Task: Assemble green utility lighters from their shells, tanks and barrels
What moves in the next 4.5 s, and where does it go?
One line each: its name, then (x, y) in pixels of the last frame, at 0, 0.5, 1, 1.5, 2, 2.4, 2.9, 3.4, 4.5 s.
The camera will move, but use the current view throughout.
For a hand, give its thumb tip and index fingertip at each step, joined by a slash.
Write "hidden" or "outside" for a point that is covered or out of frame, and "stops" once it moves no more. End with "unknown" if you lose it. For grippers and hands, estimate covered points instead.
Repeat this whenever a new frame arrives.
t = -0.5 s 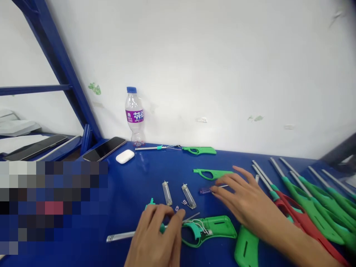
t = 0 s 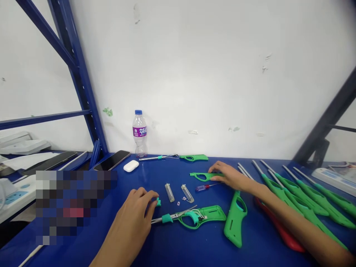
green lighter shell half: (208, 177) (209, 179) (212, 180) (212, 180) (231, 184) stops
clear fuel tank: (187, 194) (187, 194) (187, 194) (187, 194) (187, 194) (186, 191) (200, 175) (200, 176) (188, 195)
teal plastic lever: (158, 202) (154, 201) (159, 200) (157, 193) (158, 195) hidden hidden hidden (162, 197)
left hand: (153, 199)/(160, 200) (150, 201)/(156, 196) (153, 202)/(158, 199) (153, 196)/(156, 196) (154, 195)/(158, 193) (169, 195)/(175, 197) (180, 200)/(180, 203) (179, 202)/(179, 201) (170, 195)/(175, 193)
right hand: (211, 178)/(209, 175) (213, 182)/(213, 178) (213, 182)/(214, 178) (210, 181)/(212, 177) (198, 180)/(197, 182) (187, 193)/(192, 192) (200, 178)/(203, 177) (203, 178)/(205, 179) (190, 198)/(185, 197)

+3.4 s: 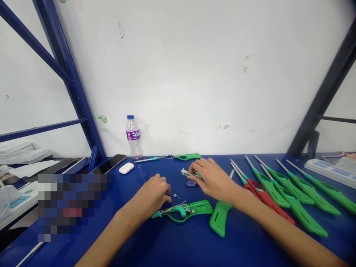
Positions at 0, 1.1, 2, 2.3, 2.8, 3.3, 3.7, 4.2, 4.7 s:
clear fuel tank: (187, 174) (176, 191) (173, 197) (172, 198) (172, 198) (171, 202) (170, 205) (194, 177) (187, 190)
left hand: (168, 199)/(168, 198) (157, 192)/(162, 190) (162, 194)/(166, 191) (163, 195)/(168, 193) (156, 196)/(157, 208) (151, 200)/(157, 213) (148, 210)/(155, 221) (165, 203)/(172, 199) (159, 211)/(166, 215)
right hand: (190, 175)/(191, 176) (177, 194)/(173, 193) (176, 203)/(170, 206) (175, 201)/(171, 206) (174, 204)/(170, 205) (175, 209)/(170, 210) (175, 212)/(172, 217) (190, 181)/(192, 185) (184, 200)/(191, 201)

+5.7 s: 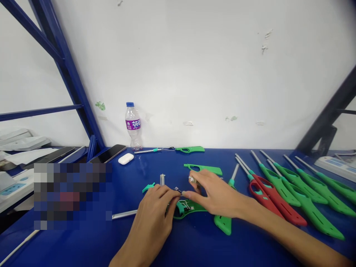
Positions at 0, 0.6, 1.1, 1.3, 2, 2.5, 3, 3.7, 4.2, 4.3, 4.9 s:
clear fuel tank: (194, 181) (188, 191) (188, 194) (187, 196) (189, 196) (186, 192) (187, 196) (197, 194) (199, 199) (199, 198) (197, 204)
left hand: (175, 197)/(183, 199) (177, 198)/(183, 197) (178, 199)/(183, 199) (178, 198)/(183, 200) (175, 198)/(182, 202) (173, 194)/(179, 195) (174, 194)/(180, 198) (174, 202)/(179, 201) (167, 203)/(177, 207) (167, 203)/(177, 208) (180, 216)/(184, 213)
right hand: (184, 192)/(197, 192) (186, 191)/(193, 198) (186, 193)/(195, 202) (185, 195)/(192, 201) (183, 202)/(185, 201) (184, 196)/(183, 195) (186, 197)/(181, 195) (192, 202)/(192, 197) (194, 205)/(191, 200) (195, 206)/(191, 201) (197, 206)/(190, 207)

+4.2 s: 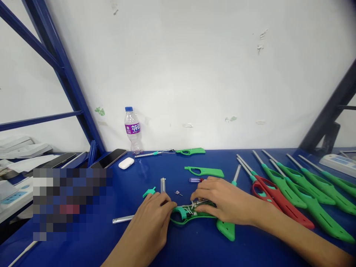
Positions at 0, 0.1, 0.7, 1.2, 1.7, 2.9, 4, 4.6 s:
green lighter body with metal barrel: (185, 213) (185, 212) (187, 214) (187, 212) (187, 211) (183, 219) (177, 222) (177, 223)
green lighter shell half: (205, 171) (205, 171) (205, 171) (205, 171) (204, 173) (192, 212) (186, 219) (186, 220)
left hand: (168, 208)/(179, 212) (168, 208)/(178, 212) (182, 221)/(186, 218) (179, 220)/(184, 219) (179, 218)/(184, 216) (157, 202)/(160, 204) (146, 221)/(158, 214) (155, 218)/(164, 221)
right hand: (196, 210)/(192, 204) (196, 210)/(192, 205) (198, 210)/(191, 211) (197, 195)/(188, 191) (210, 174)/(204, 171) (203, 214)/(189, 206) (196, 225)/(181, 215) (195, 225)/(180, 216)

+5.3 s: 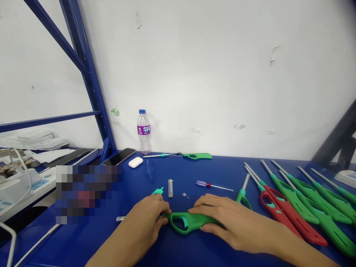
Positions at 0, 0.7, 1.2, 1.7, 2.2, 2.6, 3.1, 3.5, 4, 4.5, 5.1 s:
green lighter body with metal barrel: (185, 222) (186, 224) (184, 206) (190, 207) (195, 210) (194, 223) (200, 220) (197, 221) (196, 209) (199, 202) (209, 204)
green lighter shell half: (197, 220) (196, 222) (196, 203) (200, 205) (205, 208) (205, 220) (209, 219) (207, 218) (207, 207) (211, 198) (219, 193)
left hand: (165, 218)/(171, 219) (158, 219)/(172, 217) (158, 205)/(170, 205) (166, 205)/(178, 198) (168, 203)/(171, 210) (168, 220)/(173, 219) (173, 212)/(178, 224) (175, 219)/(181, 217) (171, 205)/(181, 191) (176, 210)/(181, 213) (196, 213)/(186, 237)
right hand: (203, 230)/(188, 218) (202, 232)/(202, 219) (198, 207)/(205, 209) (199, 209)/(198, 208) (202, 211)/(218, 222) (205, 224)/(214, 236) (205, 216)/(219, 231) (207, 224)/(208, 231) (211, 199)/(204, 205) (222, 173)/(214, 192) (226, 174)/(220, 185)

